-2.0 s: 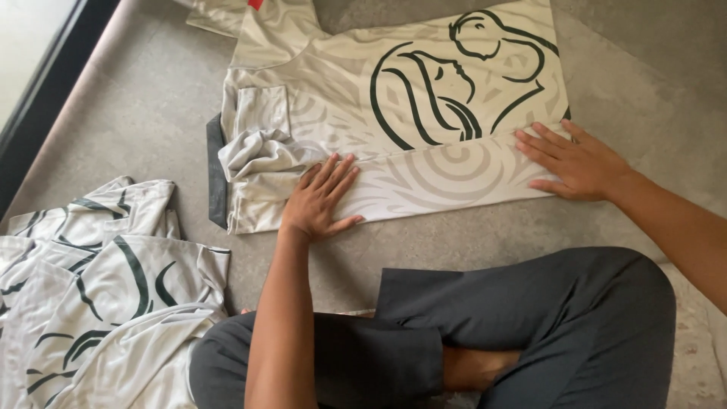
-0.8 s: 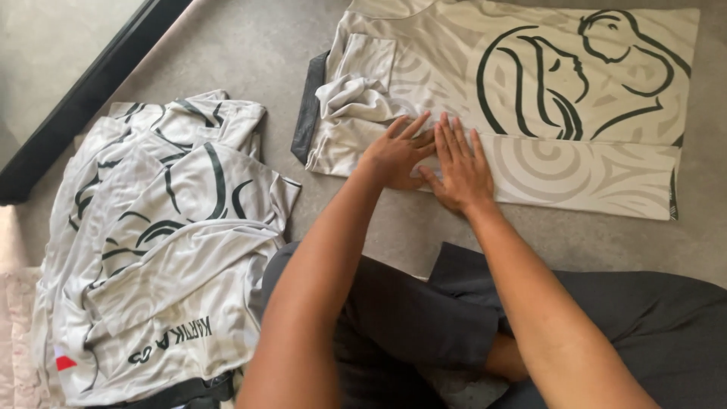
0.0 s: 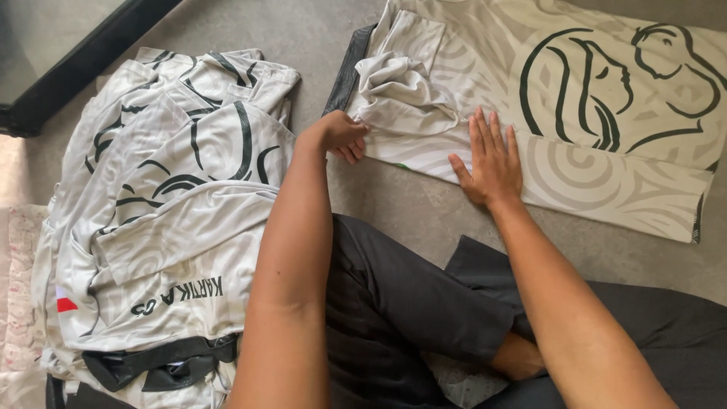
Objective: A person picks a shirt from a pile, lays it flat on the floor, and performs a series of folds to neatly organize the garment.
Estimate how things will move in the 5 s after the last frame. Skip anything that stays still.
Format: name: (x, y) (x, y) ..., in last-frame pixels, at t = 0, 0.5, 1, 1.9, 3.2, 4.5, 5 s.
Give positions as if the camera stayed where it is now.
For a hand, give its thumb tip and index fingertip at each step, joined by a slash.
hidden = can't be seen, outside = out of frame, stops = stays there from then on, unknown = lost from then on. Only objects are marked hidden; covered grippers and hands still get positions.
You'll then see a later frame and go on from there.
white long-sleeved shirt with dark collar and mother-and-baby print: (526, 109) (524, 109) (519, 105) (520, 93) (529, 98) (551, 96) (552, 93)
left hand: (364, 130)/(362, 149) (328, 131)/(325, 137) (387, 146)/(385, 157) (393, 131)/(388, 157) (406, 147)/(392, 164) (474, 108)/(475, 94) (460, 106)/(472, 83)
right hand: (448, 157)/(472, 119) (447, 156)/(469, 119) (446, 155)/(466, 119) (455, 74)/(453, 66) (681, 175)/(688, 173) (703, 163)/(704, 136) (635, 203)/(656, 195)

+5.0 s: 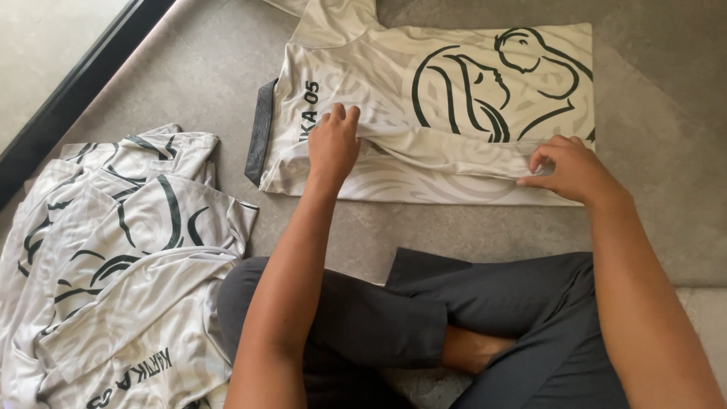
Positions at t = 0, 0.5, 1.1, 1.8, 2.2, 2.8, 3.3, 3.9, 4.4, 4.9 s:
left hand: (348, 137)/(351, 116) (342, 149)/(348, 138) (345, 135)/(343, 128) (325, 168)/(331, 146) (284, 167)/(292, 144) (266, 160)/(272, 149) (298, 161)/(301, 148) (302, 173)/(300, 167) (302, 180)/(300, 171) (280, 179)/(287, 161)
right hand: (521, 187)/(537, 176) (549, 155)/(551, 151) (571, 137)/(571, 125) (579, 168)/(578, 144) (542, 184)/(548, 162) (560, 167)/(569, 162) (574, 158)/(596, 184) (576, 142)/(573, 134) (579, 164)/(589, 178) (561, 173)/(579, 186)

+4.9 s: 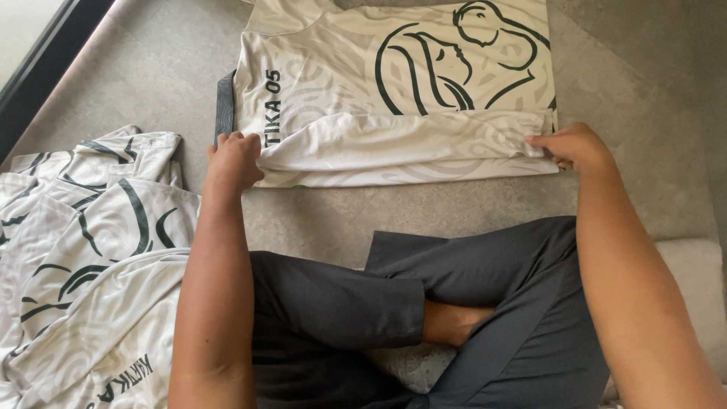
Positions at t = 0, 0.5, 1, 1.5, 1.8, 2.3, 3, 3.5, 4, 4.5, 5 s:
white long-sleeved shirt with dark collar and mother-and-baby print: (385, 87) (383, 86) (384, 90) (381, 88) (389, 94) (383, 90) (385, 89) (377, 92) stops
left hand: (250, 176)/(256, 157) (234, 180)/(234, 161) (240, 179)/(234, 171) (249, 172)/(263, 156) (262, 161)/(271, 150) (256, 187)/(258, 169) (238, 185)/(245, 176) (230, 188)/(227, 178) (231, 196)/(227, 183) (258, 171)/(253, 189) (225, 192)/(224, 181)
right hand: (527, 143)/(545, 154) (531, 139)/(542, 148) (538, 141)/(552, 129) (538, 130)/(542, 130) (548, 113)/(576, 82) (553, 141)/(549, 129) (566, 142)/(561, 132) (476, 154)/(478, 152) (475, 156)/(482, 164) stops

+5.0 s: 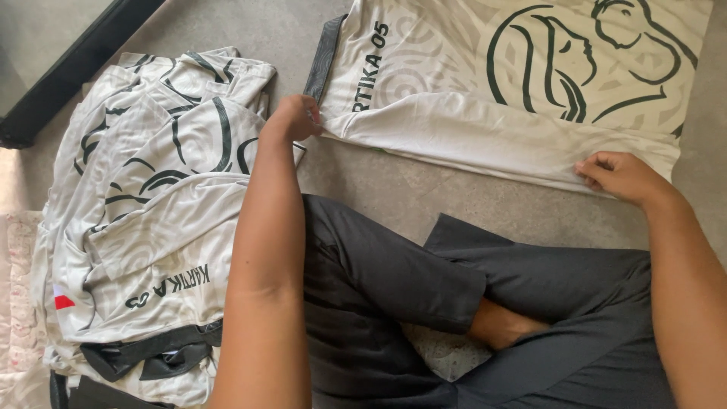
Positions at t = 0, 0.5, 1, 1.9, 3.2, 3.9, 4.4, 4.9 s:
white long-sleeved shirt with dark collar and mother-and-baby print: (495, 76) (500, 78) (508, 75) (505, 66) stops
left hand: (314, 135)/(315, 124) (333, 120)/(328, 107) (476, 147)/(493, 109) (480, 164)/(482, 97) (477, 165)/(479, 98) (484, 161)/(484, 97) stops
right hand: (580, 168)/(582, 179) (591, 167)/(604, 187) (642, 157)/(643, 144) (507, 151)/(508, 119) (472, 162)/(463, 122) (625, 168)/(623, 128) (624, 166)/(628, 123) (625, 164)/(662, 115)

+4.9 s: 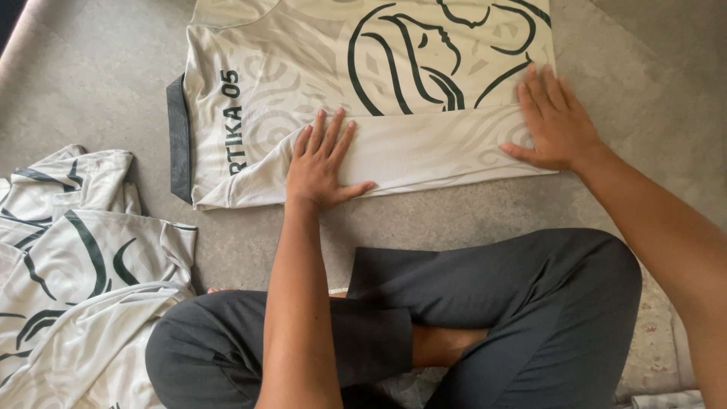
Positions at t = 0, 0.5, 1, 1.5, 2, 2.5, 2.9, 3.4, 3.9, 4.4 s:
white long-sleeved shirt with dark collar and mother-and-baby print: (360, 82) (360, 82) (361, 83) (355, 83) (351, 88) stops
left hand: (374, 183)/(352, 121) (376, 182)/(352, 120) (377, 183)/(353, 121) (370, 188)/(349, 124) (360, 191)/(341, 125) (303, 138)/(297, 128) (277, 165)/(273, 150) (255, 178)/(250, 163) (227, 191)/(223, 176) (183, 183)/(194, 183)
right hand: (507, 142)/(525, 82) (518, 125)/(549, 73) (538, 125)/(561, 58) (342, 158)/(340, 108) (332, 169)/(327, 119) (328, 170)/(321, 126) (325, 171)/(314, 139) stops

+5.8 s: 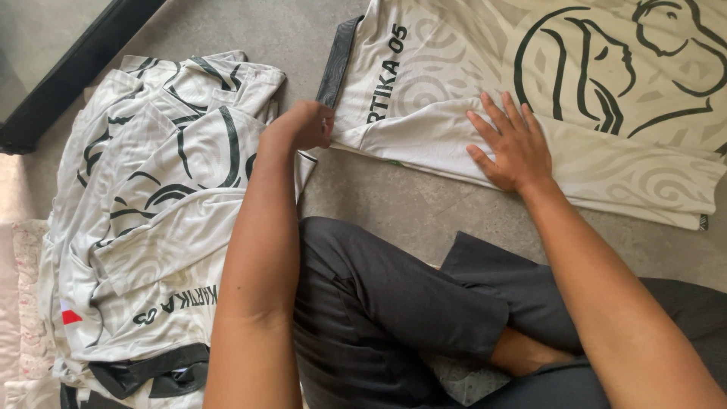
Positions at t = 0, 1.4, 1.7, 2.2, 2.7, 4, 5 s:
white long-sleeved shirt with dark collar and mother-and-baby print: (523, 84) (522, 83) (523, 84) (524, 83) (528, 85) (543, 91) (542, 115)
left hand: (323, 142)/(327, 136) (340, 142)/(340, 132) (362, 140)/(355, 136) (439, 159)/(452, 132) (436, 170)/(452, 132) (414, 171)/(424, 153) (401, 175)/(408, 176)
right hand: (467, 149)/(470, 116) (469, 148)/(471, 115) (469, 149)/(471, 114) (468, 150)/(471, 112) (476, 156)/(475, 118) (612, 219)/(616, 198) (643, 227)/(643, 224)

